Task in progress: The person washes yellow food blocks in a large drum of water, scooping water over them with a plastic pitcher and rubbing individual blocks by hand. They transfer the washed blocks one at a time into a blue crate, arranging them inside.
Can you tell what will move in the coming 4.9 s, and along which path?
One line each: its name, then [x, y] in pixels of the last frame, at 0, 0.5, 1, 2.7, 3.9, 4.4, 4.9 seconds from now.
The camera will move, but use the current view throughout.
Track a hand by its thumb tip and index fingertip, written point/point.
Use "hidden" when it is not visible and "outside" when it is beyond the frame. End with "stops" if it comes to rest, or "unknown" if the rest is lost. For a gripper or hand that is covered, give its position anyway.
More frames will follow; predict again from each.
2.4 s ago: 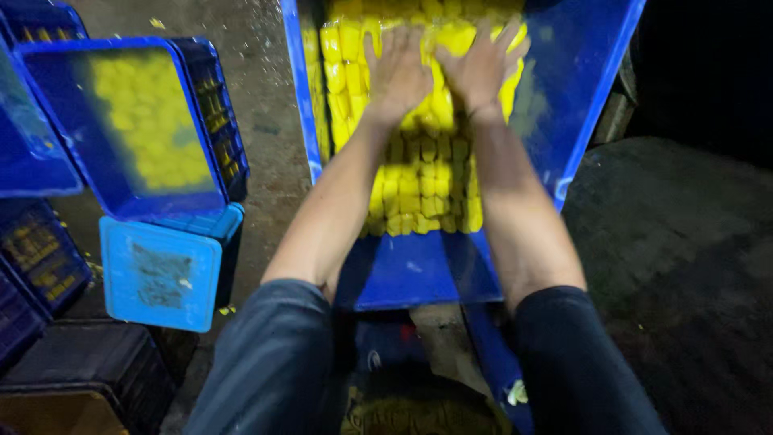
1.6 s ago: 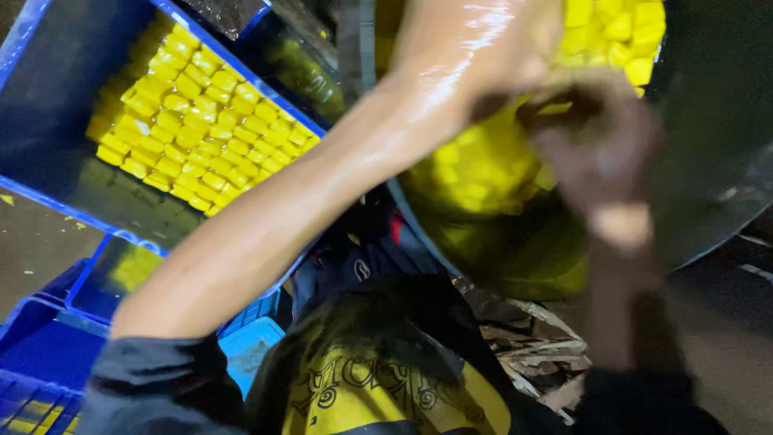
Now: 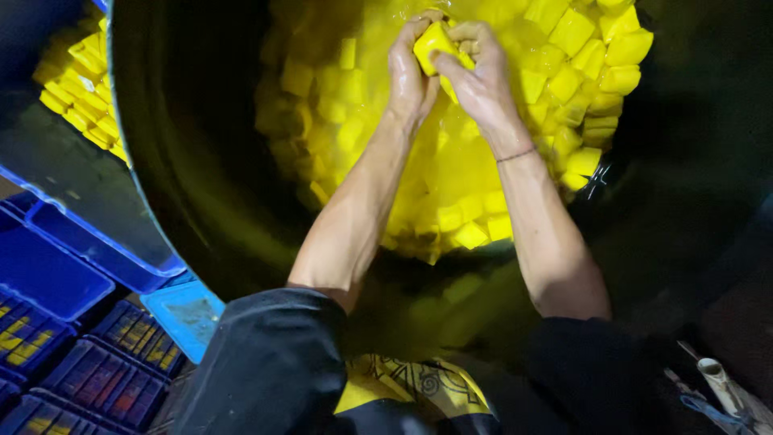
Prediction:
bunch of yellow food blocks: [436, 48] [315, 55] [132, 65] hidden hidden hidden hidden
bunch of yellow food blocks: hidden hidden hidden hidden [422, 131] [438, 56] [325, 67]
right hand: [436, 55]/[447, 33] [431, 102]/[452, 96] [213, 237]/[203, 177] [397, 216]/[408, 193] [432, 14]/outside [435, 65]/[450, 40] [459, 149]/[466, 132]

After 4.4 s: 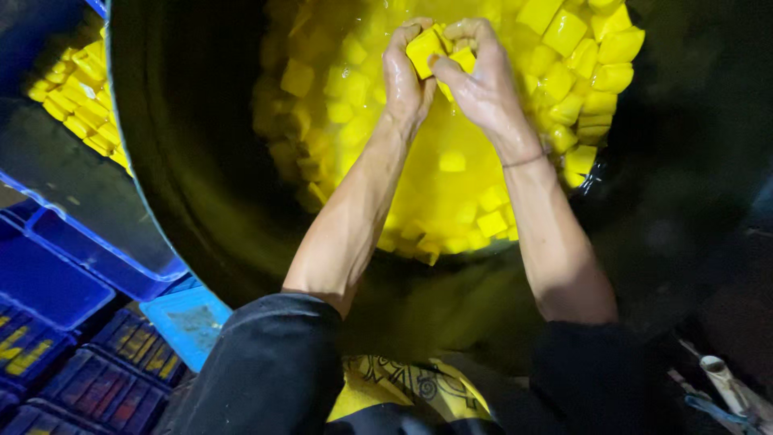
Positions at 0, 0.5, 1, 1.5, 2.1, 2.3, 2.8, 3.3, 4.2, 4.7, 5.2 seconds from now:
bunch of yellow food blocks: [432, 54] [320, 66] [155, 82] [113, 119] hidden hidden hidden hidden hidden hidden hidden
right hand: [429, 62]/[443, 38] [456, 148]/[463, 130] [118, 285]/[120, 222] [95, 127]/[96, 87] unknown

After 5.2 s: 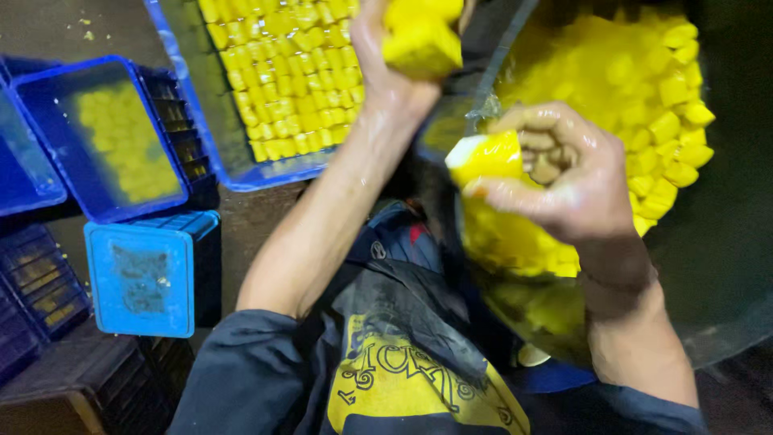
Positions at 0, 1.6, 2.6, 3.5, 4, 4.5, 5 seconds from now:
bunch of yellow food blocks: hidden hidden [519, 145] hidden hidden [374, 19] [353, 94]
yellow food blocks: hidden hidden hidden hidden hidden [505, 141] [366, 97]
right hand: [472, 185]/[486, 128] [533, 209]/[544, 195] unknown

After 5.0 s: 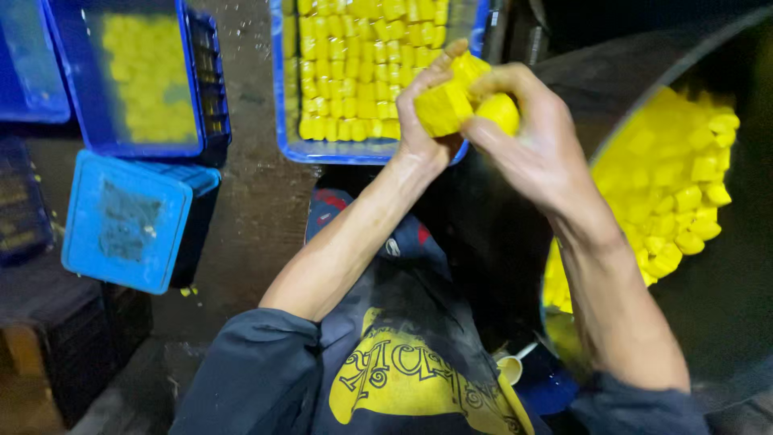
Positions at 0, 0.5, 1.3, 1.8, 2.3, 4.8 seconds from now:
bunch of yellow food blocks: [444, 104] [415, 136] hidden hidden hidden hidden
left hand: [438, 78]/[462, 49] [385, 112]/[427, 117] unknown
right hand: [455, 126]/[471, 88] [406, 145]/[401, 119] [414, 171]/[424, 156] [405, 208]/[421, 177] [583, 253]/[602, 238] [571, 185]/[589, 143]

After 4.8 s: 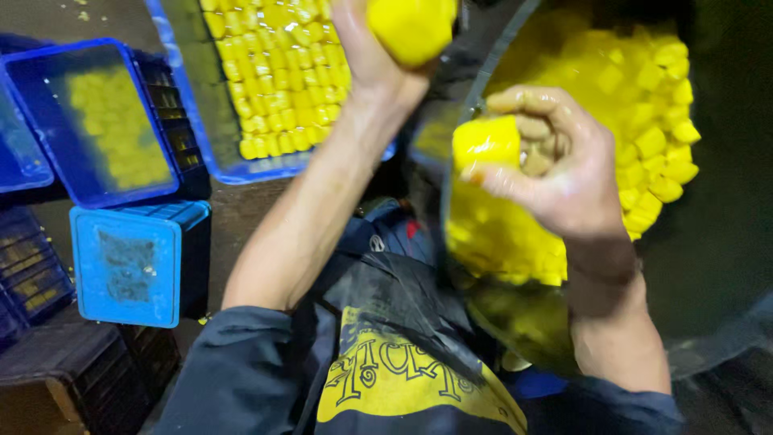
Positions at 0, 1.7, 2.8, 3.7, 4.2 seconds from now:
right hand: [473, 166]/[487, 115] [496, 216]/[510, 204] [568, 118]/[580, 101] [512, 98]/[515, 98] [474, 167]/[485, 117]

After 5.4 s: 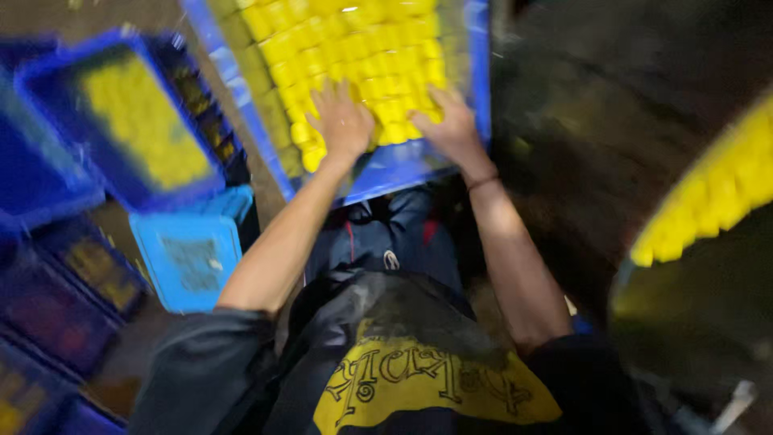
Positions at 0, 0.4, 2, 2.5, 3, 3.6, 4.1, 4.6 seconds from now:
bunch of yellow food blocks: hidden hidden [666, 100] hidden hidden [367, 112] hidden hidden
left hand: [363, 96]/[339, 68] [738, 186]/[723, 177] [672, 63]/[684, 55] unknown
right hand: [397, 104]/[420, 68] [693, 222]/[713, 208] [681, 101]/[694, 91] [615, 126]/[631, 103] [661, 234]/[672, 177] [357, 129]/[353, 97] [311, 86]/[318, 71] [660, 233]/[682, 210]

